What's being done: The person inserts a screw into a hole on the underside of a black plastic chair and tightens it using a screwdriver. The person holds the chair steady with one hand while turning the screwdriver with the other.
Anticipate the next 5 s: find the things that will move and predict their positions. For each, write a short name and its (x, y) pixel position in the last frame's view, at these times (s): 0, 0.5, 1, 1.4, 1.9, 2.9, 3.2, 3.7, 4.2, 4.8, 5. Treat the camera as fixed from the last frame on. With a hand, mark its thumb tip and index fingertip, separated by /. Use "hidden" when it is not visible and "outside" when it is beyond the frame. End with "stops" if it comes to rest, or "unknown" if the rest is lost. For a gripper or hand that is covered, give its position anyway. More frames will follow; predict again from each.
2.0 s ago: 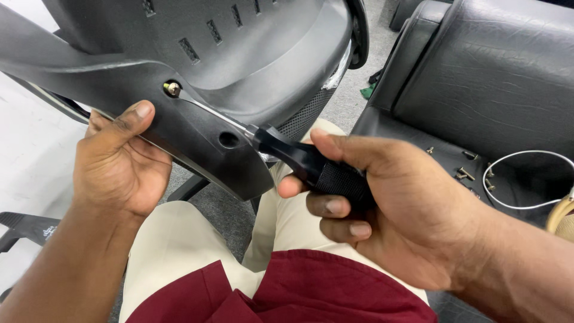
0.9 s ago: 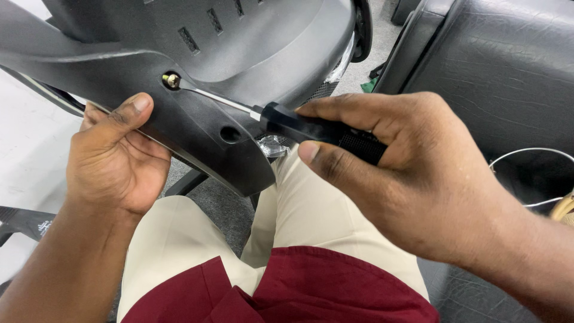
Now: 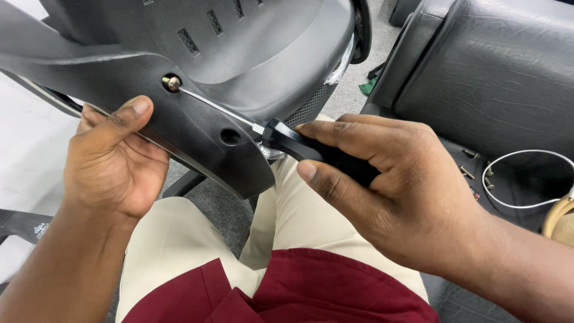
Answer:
black-handled screwdriver: (285, 139) (281, 142) (282, 132) (277, 139) (302, 130) (294, 128) (282, 135) (304, 124) stops
brass screw: (172, 83) (168, 85) (171, 82) (166, 80) (184, 83) (177, 81) (179, 80) (179, 82) (180, 84) (177, 79) (175, 79)
black plastic chair armrest: (134, 82) (130, 84) (131, 82) (125, 80) (121, 76) (122, 78) (125, 78) (128, 82) (130, 84) (126, 80) (124, 80)
left hand: (143, 104)/(138, 71) (143, 103)/(142, 72) (143, 103)/(130, 64) (136, 104)/(129, 71) (155, 104)/(141, 72) (148, 106)/(136, 73) (152, 106)/(141, 79) (149, 109)/(142, 74) (155, 109)/(137, 93) (148, 109)/(140, 76) (146, 106)/(140, 73)
right hand: (306, 173)/(305, 133) (316, 133)/(302, 183) (316, 128)/(290, 134) (324, 130)/(307, 148) (324, 164)/(315, 137) (320, 158)/(315, 124) (317, 167)/(311, 136) (339, 155)/(331, 129) (340, 154)/(332, 128) (340, 129)/(321, 121) (354, 106)/(344, 134)

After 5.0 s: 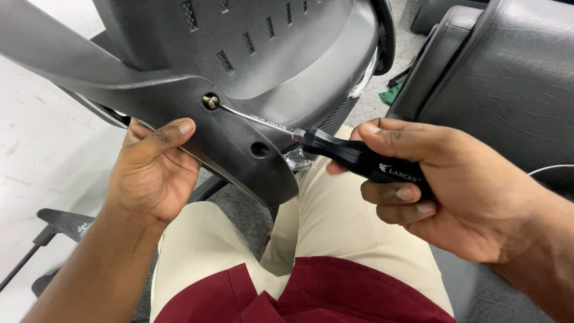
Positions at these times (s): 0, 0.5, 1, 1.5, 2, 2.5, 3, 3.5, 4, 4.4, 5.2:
black-handled screwdriver: (326, 144) (321, 147) (319, 146) (317, 155) (321, 149) (318, 145) (313, 151) (320, 148) (318, 150) (310, 156) (312, 154)
left hand: (186, 125)/(182, 96) (188, 125)/(183, 96) (187, 125)/(180, 94) (186, 125)/(182, 100) (186, 126)/(181, 94) (184, 123)/(181, 97) (185, 122)/(179, 95) (187, 123)/(181, 98) (187, 122)/(184, 99) (184, 125)/(183, 100) (180, 119)/(177, 114)
right hand: (375, 129)/(365, 153) (358, 142)/(351, 159) (349, 174)/(352, 159) (347, 182)/(347, 172) (358, 151)/(359, 159) (358, 124)/(338, 143) (340, 168)/(343, 186) (360, 167)/(346, 164) (363, 169)/(344, 167) (340, 187)/(329, 163) (335, 156)/(328, 171)

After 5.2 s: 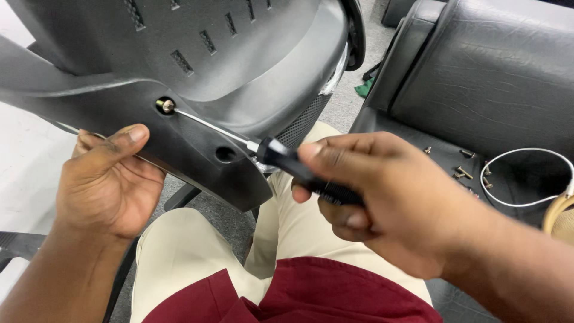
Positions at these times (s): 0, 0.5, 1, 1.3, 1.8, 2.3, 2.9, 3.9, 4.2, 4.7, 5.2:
black-handled screwdriver: (277, 155) (277, 154) (288, 145) (273, 155) (272, 158) (279, 157) (277, 159) (269, 152) (277, 161) (280, 154) (273, 158)
left hand: (140, 127)/(136, 123) (141, 135)/(143, 104) (142, 132)/(139, 101) (138, 127)/(139, 112) (141, 133)/(136, 101) (145, 134)/(135, 102) (145, 131)/(137, 104) (141, 128)/(140, 103) (144, 134)/(136, 99) (144, 133)/(137, 99) (143, 133)/(136, 104)
right hand: (299, 156)/(296, 172) (293, 181)/(298, 144) (314, 174)/(322, 143) (314, 159)/(309, 187) (307, 176)/(316, 173) (325, 155)/(315, 176) (325, 154)/(319, 179) (299, 162)/(283, 153) (309, 200)/(308, 174) (315, 187)/(313, 171) (306, 197)/(305, 177)

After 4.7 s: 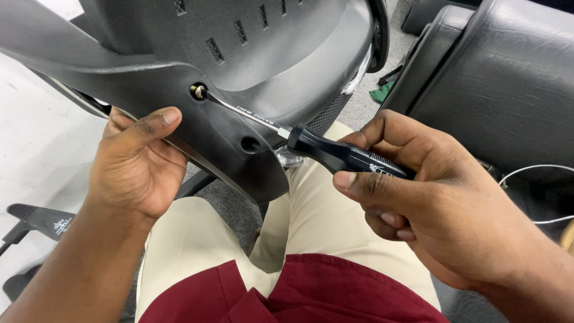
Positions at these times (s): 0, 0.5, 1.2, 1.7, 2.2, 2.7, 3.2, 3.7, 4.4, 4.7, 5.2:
left hand: (174, 113)/(168, 78) (172, 113)/(167, 83) (170, 111)/(168, 82) (174, 115)/(170, 86) (169, 113)/(171, 88) (167, 113)/(174, 82) (165, 113)/(173, 89) (155, 114)/(163, 110) (178, 109)/(174, 78) (182, 114)/(170, 66) (169, 113)/(174, 75)
right hand: (344, 182)/(341, 165) (335, 191)/(332, 170) (355, 163)/(337, 185) (354, 156)/(337, 159) (340, 180)/(345, 161) (351, 167)/(348, 169) (346, 139)/(335, 172) (319, 179)/(331, 174) (317, 177)/(311, 163) (357, 167)/(352, 165) (359, 128)/(343, 160)

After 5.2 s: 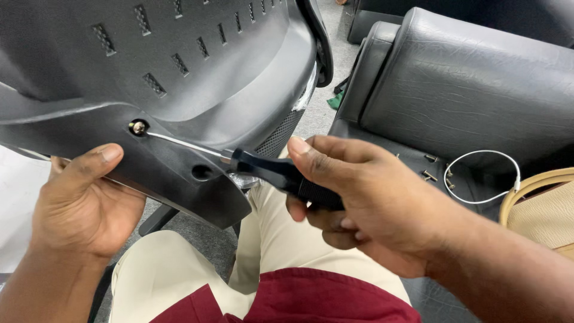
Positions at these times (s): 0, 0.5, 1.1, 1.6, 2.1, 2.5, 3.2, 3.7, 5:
right hand: (295, 151)/(289, 180) (285, 179)/(302, 191) (276, 191)/(294, 185) (265, 197)/(293, 185) (273, 196)/(301, 169) (268, 183)/(288, 168) (281, 188)/(293, 166) (292, 177)/(305, 169) (293, 170)/(296, 186)

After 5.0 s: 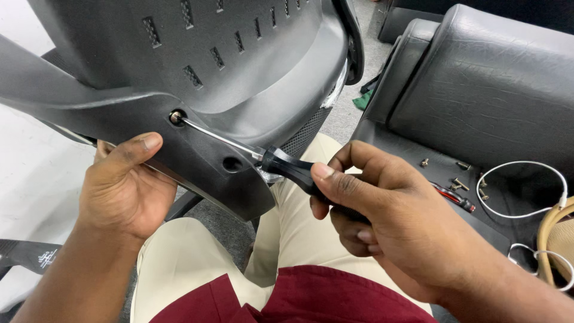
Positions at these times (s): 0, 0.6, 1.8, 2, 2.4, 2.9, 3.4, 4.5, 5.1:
black-handled screwdriver: (281, 164) (284, 162) (282, 168) (283, 151) (283, 160) (273, 171) (280, 159) (284, 158) (281, 155)
left hand: (155, 140)/(154, 104) (157, 138)/(158, 120) (154, 138)/(158, 112) (154, 140)/(157, 115) (154, 141)/(153, 114) (153, 136)/(154, 107) (154, 137)/(155, 113) (150, 145)/(27, 107) (141, 142)/(111, 105)
right hand: (324, 167)/(325, 183) (329, 174)/(333, 175) (313, 206)/(333, 174) (313, 163)/(323, 154) (304, 197)/(317, 172) (308, 174)/(308, 193) (308, 160)/(300, 191) (309, 182)/(309, 166) (306, 182)/(313, 153)

